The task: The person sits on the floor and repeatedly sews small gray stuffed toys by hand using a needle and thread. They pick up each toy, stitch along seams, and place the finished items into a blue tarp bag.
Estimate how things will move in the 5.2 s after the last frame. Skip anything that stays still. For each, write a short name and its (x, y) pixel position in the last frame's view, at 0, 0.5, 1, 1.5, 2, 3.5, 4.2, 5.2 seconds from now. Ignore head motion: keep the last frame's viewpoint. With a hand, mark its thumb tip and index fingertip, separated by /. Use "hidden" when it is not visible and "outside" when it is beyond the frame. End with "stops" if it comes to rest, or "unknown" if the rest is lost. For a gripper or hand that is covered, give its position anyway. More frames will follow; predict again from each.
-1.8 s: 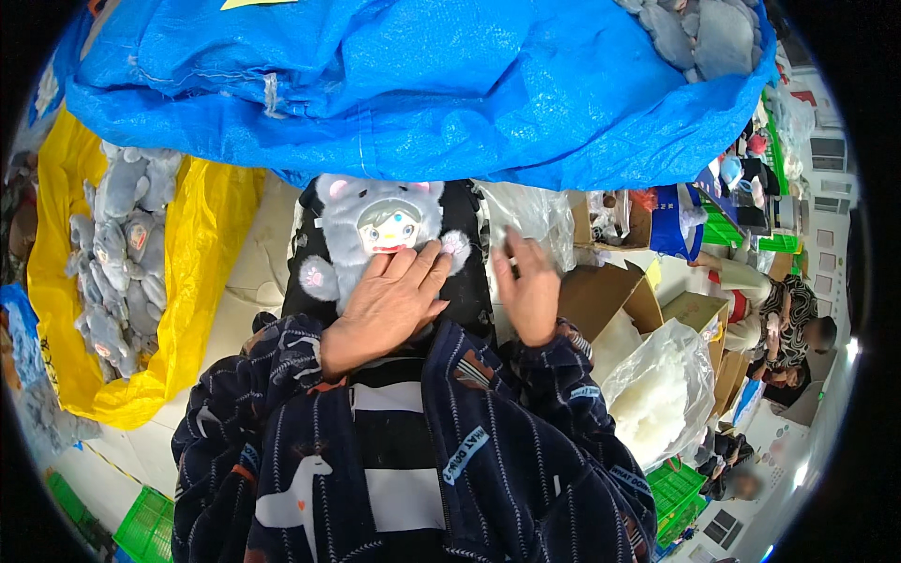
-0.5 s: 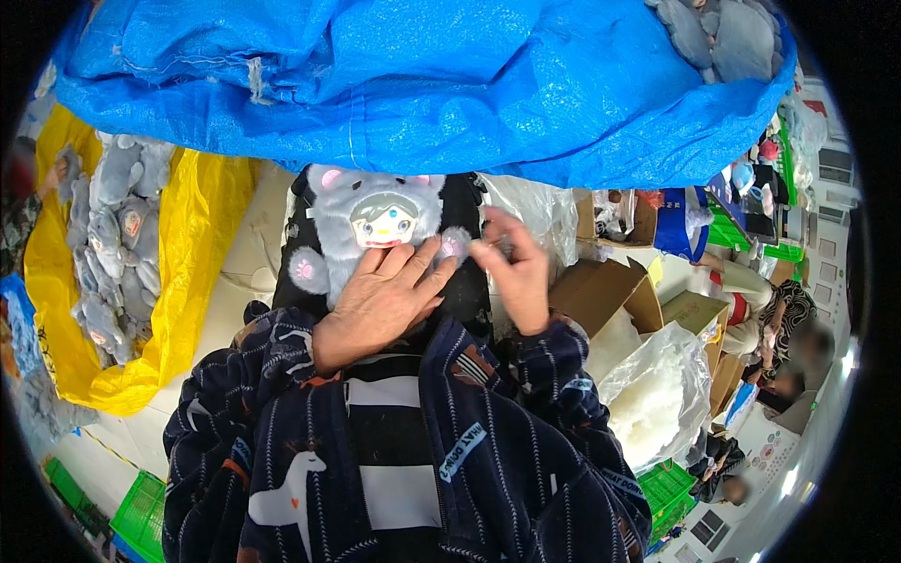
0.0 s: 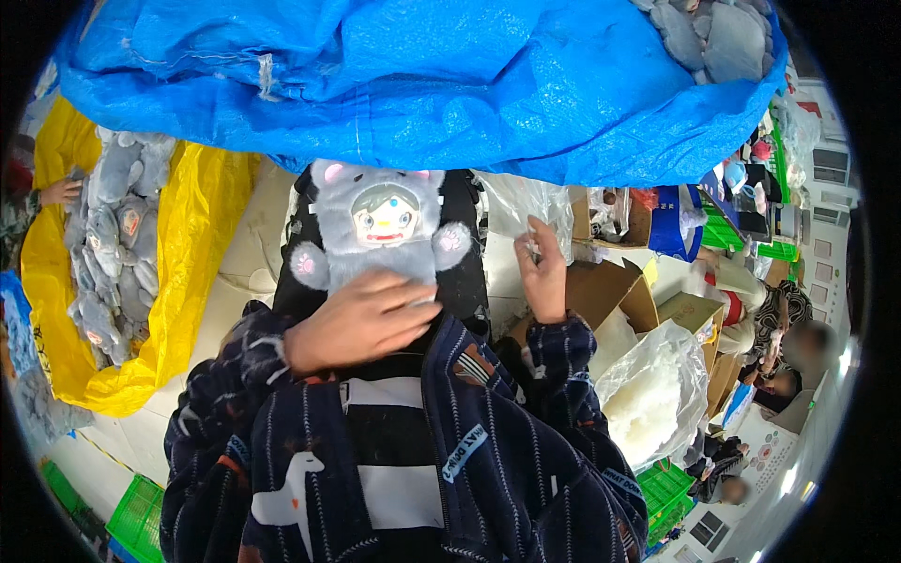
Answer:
gray plush bear toy: (380, 239) (381, 234) (387, 266) (346, 256) (39, 224) hidden hidden hidden
gray plush bear toy: hidden hidden outside outside outside (414, 239) (385, 257) (380, 246)
small thread snips: (534, 248) (450, 290) (518, 187) (589, 75) outside (514, 195) (478, 257) (468, 275)
left hand: (417, 331)/(433, 308) (372, 311)/(377, 330) (350, 311)/(335, 263) (292, 262)/(302, 242) (85, 285)/(52, 279) (370, 240)/(375, 211) (322, 249)/(326, 236) (422, 302)/(440, 271)
right hand: (524, 234)/(525, 239) (428, 302)/(428, 301) (431, 347)/(417, 318) (424, 247)/(427, 214) outside (480, 193)/(476, 183) (457, 258)/(463, 249) (466, 287)/(475, 264)

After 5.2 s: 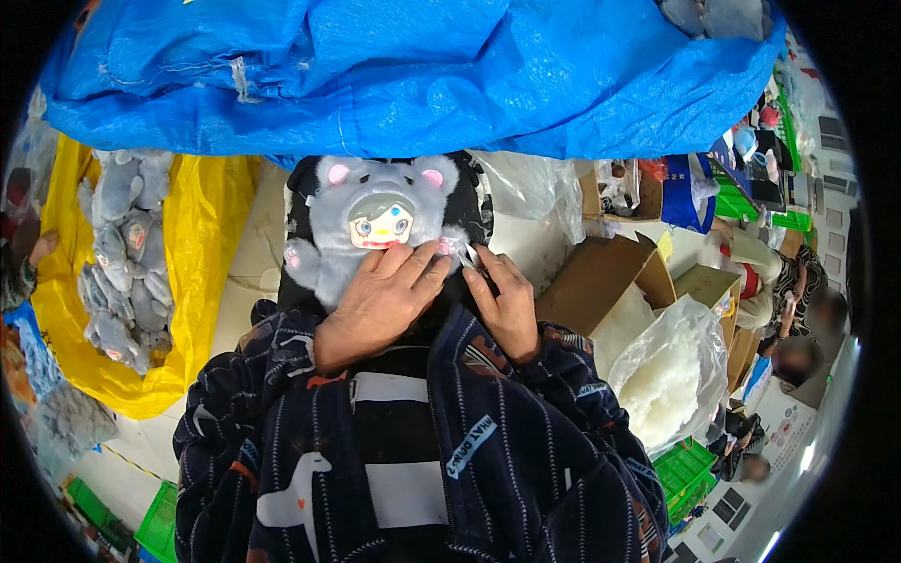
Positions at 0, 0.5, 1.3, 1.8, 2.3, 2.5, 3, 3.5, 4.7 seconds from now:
small thread snips: (472, 260) (473, 255) (513, 256) (576, 218) (580, 228) (532, 234) (358, 257) (329, 263) (321, 266)
left hand: (426, 293)/(441, 260) (425, 294)/(443, 262) (422, 296)/(442, 264) (426, 295)/(440, 268) (430, 293)/(443, 270) (398, 341)/(404, 322) (329, 274)/(332, 253) (333, 274)/(341, 265) (333, 279)/(336, 267)
right hand: (470, 274)/(479, 248) (469, 267)/(478, 244) (511, 242)/(508, 213) (544, 214)/(532, 223) (557, 226)/(549, 225) (521, 237)/(518, 229) (362, 269)/(346, 226) (335, 273)/(316, 240) (342, 274)/(315, 243)

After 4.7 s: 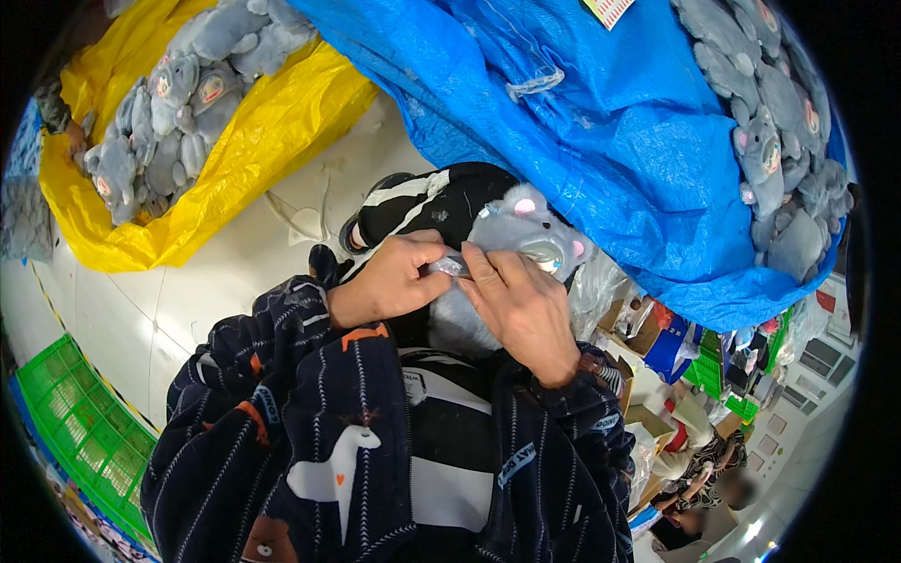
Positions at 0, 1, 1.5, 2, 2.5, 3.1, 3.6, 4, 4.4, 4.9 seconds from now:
gray plush bear toy: (500, 274) (500, 275) (495, 277) (495, 275) (494, 268) (500, 267) (485, 266) (480, 273) stops
small thread snips: (459, 267) (449, 285) (457, 280) (465, 276) (474, 272) (448, 273) (495, 290) (527, 302) (554, 312) (528, 331)
left hand: (444, 279)/(451, 270) (451, 286)/(456, 271) (450, 283)/(446, 279) (448, 276)/(443, 276) (439, 275)/(444, 271) (436, 277)/(443, 278) (421, 276)/(425, 263) (433, 270)/(424, 265) (415, 263)/(411, 262) (431, 336)/(446, 298)
right hand: (469, 285)/(472, 247) (455, 286)/(454, 254) (516, 279)/(527, 248) (483, 285)/(493, 281) (452, 290)/(474, 257) (446, 285)/(464, 256) (502, 312)/(538, 270) (520, 294)/(529, 291) (522, 311)/(519, 305) (491, 334)/(495, 310)

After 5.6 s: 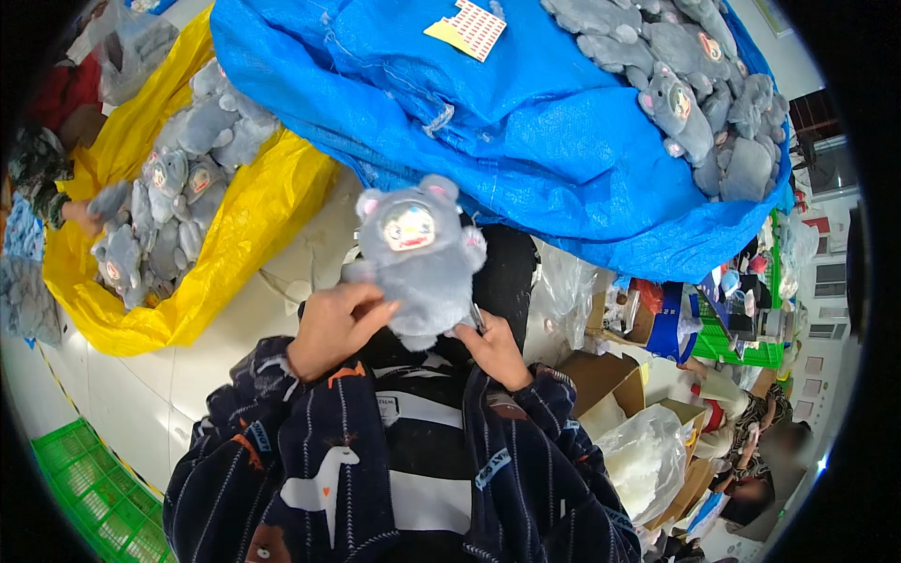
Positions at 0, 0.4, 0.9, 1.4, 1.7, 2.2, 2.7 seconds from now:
gray plush bear toy: (418, 262) (410, 263) (410, 247) (418, 244) (465, 311) (465, 293) (459, 300)
small thread snips: (477, 320) (489, 315) (505, 309) (498, 275) (563, 257) hidden hidden
sheet of red stickers: (469, 30) (469, 30) (469, 30) (469, 30) (469, 30) (469, 30) (480, 52)
left hand: (398, 312)/(385, 304) (339, 262)/(333, 252) (411, 326)/(418, 314) (413, 305)/(423, 289) (431, 312)/(437, 292) (468, 306)/(467, 297) (453, 58)/(437, 39)
right hand: (455, 327)/(448, 321) (466, 323)/(459, 337) (489, 313)/(476, 322) (472, 282)/(485, 241) (523, 273)/(500, 260) (483, 275)/(470, 271) (502, 258)/(492, 241)

